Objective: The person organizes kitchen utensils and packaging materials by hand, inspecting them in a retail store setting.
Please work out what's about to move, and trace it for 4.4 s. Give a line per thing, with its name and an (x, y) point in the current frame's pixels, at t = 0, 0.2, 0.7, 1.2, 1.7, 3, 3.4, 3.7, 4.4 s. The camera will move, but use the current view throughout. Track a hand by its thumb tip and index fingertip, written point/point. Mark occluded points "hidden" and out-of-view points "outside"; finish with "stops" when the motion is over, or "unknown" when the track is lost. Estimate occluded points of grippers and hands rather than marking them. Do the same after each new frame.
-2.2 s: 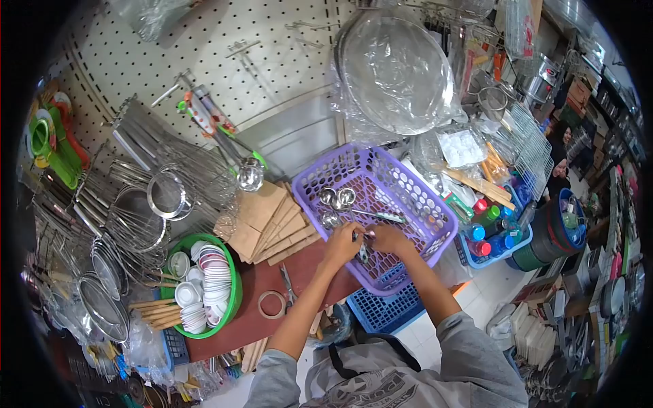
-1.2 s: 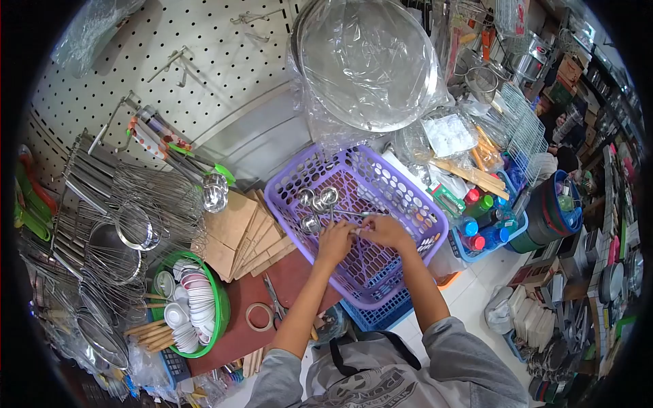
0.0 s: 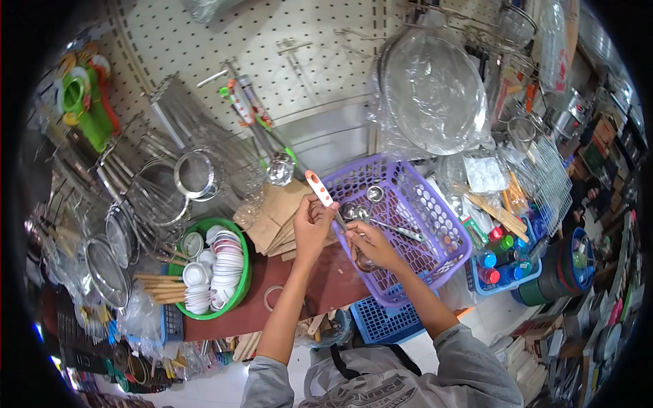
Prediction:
steel ladle with orange-patterned white handle: (340, 219) (305, 224) (245, 246) (239, 200) (242, 154) (248, 134) stops
left hand: (335, 204)/(327, 201) (298, 209)/(289, 196) (239, 232)/(212, 203) (230, 180)/(197, 138) (232, 133)/(214, 92) (240, 115)/(221, 88) (241, 120)/(223, 88) (243, 129)/(221, 100) (344, 234)/(340, 221)
right hand: (348, 234)/(343, 232) (317, 243)/(311, 235) (254, 239)/(251, 212) (217, 169)/(212, 134) (218, 116)/(220, 88) (234, 107)/(231, 82) (238, 112)/(232, 84) (242, 122)/(238, 95) (345, 225)/(342, 214)

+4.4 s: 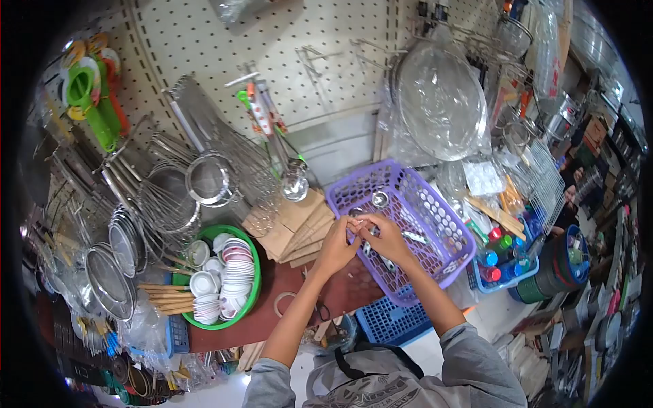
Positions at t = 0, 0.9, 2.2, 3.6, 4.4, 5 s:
steel ladle with green-patterned white handle: (371, 215) (374, 224) (393, 212) (280, 190) (272, 158) (274, 151)
left hand: (359, 238)/(355, 225) (367, 253)/(364, 236) (392, 219)/(392, 202) (261, 153)/(250, 126) (251, 108)/(243, 93) (255, 113)/(247, 95)
right hand: (361, 229)/(358, 219) (377, 252)/(369, 235) (406, 215)/(403, 206) (261, 165)/(257, 118) (256, 121)/(250, 84) (259, 120)/(255, 88)

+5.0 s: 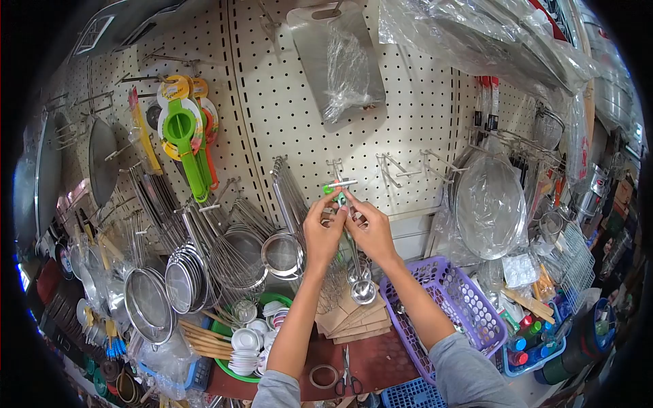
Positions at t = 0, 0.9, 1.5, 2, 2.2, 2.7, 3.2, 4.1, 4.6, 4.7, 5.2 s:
steel ladle with green-patterned white handle: (415, 330) (415, 330) (415, 330) (415, 330) (415, 330) (415, 328) (429, 304) (423, 326) (415, 309) (408, 304) (361, 259)
left hand: (344, 210)/(338, 192) (347, 224)/(335, 199) (373, 292)/(366, 286) (399, 322)/(402, 318) (418, 328)/(420, 321) (414, 339)/(420, 325) (429, 330)/(430, 315) (425, 322)/(422, 317) (409, 305)/(392, 283) (403, 299)/(386, 270) (355, 241)/(337, 206)
right hand: (346, 217)/(346, 189) (349, 229)/(350, 199) (372, 297)/(368, 272) (409, 319)/(409, 310) (418, 334)/(421, 331) (422, 344)/(427, 346) (443, 307)/(441, 300) (424, 317)/(415, 303) (411, 301)/(406, 272) (403, 291)/(399, 261) (348, 230)/(351, 198)

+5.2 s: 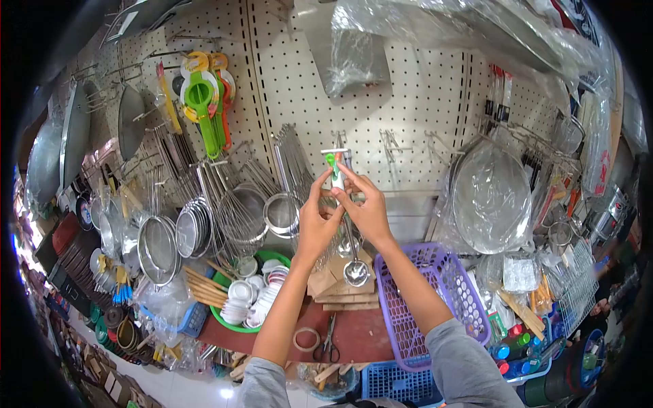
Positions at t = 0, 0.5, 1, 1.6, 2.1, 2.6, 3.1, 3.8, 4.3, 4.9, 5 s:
steel ladle with green-patterned white handle: (346, 223) (343, 214) (341, 213) stops
steel ladle with green-patterned white handle: (425, 305) (425, 305) (425, 305) (425, 305) (425, 305) (425, 305) (419, 305) (418, 307) (439, 284) (348, 297) (332, 296)
left hand: (341, 206)/(328, 171) (340, 194)/(329, 161) (341, 193)/(331, 162) (339, 206)/(327, 170) (378, 283)/(379, 274) (423, 318)/(425, 310) (417, 322)/(425, 306) (421, 311)/(423, 306) (438, 292)/(434, 287) (348, 298)/(332, 277) (328, 294)/(310, 268)
right hand: (334, 194)/(340, 165) (334, 182)/(341, 157) (335, 182)/(342, 158) (338, 199)/(344, 170) (381, 278)/(379, 258) (426, 325)/(424, 311) (430, 331)/(429, 312) (435, 322)/(438, 315) (445, 275)/(446, 264) (341, 289)/(343, 260) (321, 288)/(323, 256)

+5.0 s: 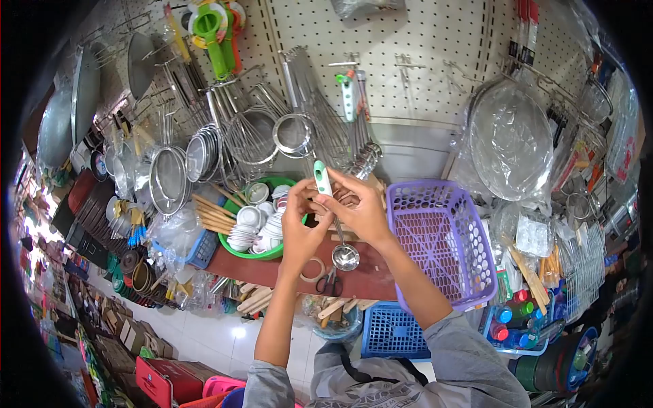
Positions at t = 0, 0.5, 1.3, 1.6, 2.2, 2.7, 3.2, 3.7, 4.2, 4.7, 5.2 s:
steel ladle with green-patterned white handle: (333, 213) (260, 168) (244, 133) (246, 131) (249, 138) (261, 132) (271, 126) (272, 126) (263, 128) stops
left hand: (330, 211)/(311, 180) (262, 161)/(243, 124) (241, 124)/(230, 95) (241, 120)/(231, 94) (241, 121)/(233, 95) (249, 121)/(238, 91) (259, 117)/(248, 88) (260, 117)/(250, 87) (263, 136)/(252, 104) (280, 191)/(270, 146) (322, 246)/(324, 224)
right hand: (320, 201)/(325, 168) (247, 155)/(255, 118) (234, 116)/(239, 90) (236, 115)/(240, 90) (237, 114)/(244, 92) (246, 112)/(252, 90) (255, 104)/(261, 86) (255, 105)/(260, 86) (259, 120)/(258, 100) (272, 168)/(272, 149) (323, 239)/(325, 225)

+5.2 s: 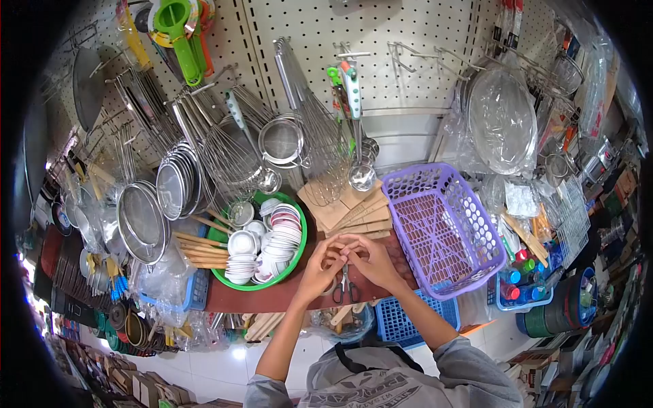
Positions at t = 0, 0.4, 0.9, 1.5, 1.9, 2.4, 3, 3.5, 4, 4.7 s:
brown folding cardboard box: (339, 203) (339, 203) (340, 202) (346, 211) (354, 231) (356, 249) (360, 266) (358, 269) (350, 263) (354, 261)
left hand: (346, 259)/(340, 235) (343, 249)/(341, 237) (330, 239)/(326, 222) (323, 236)/(311, 216) (326, 247)/(318, 234) (351, 276)/(324, 249) (346, 297)/(328, 258) (340, 292)/(330, 250) (346, 291)/(321, 244) (336, 277)/(324, 244)
right hand: (345, 252)/(342, 236) (366, 242)/(363, 232) (381, 198)/(387, 185) (382, 208)/(389, 197) (389, 247)/(391, 227) (377, 270)/(385, 245) (397, 255)/(378, 248) (398, 262)/(371, 244) (384, 263)/(371, 242) (380, 259)/(369, 241)

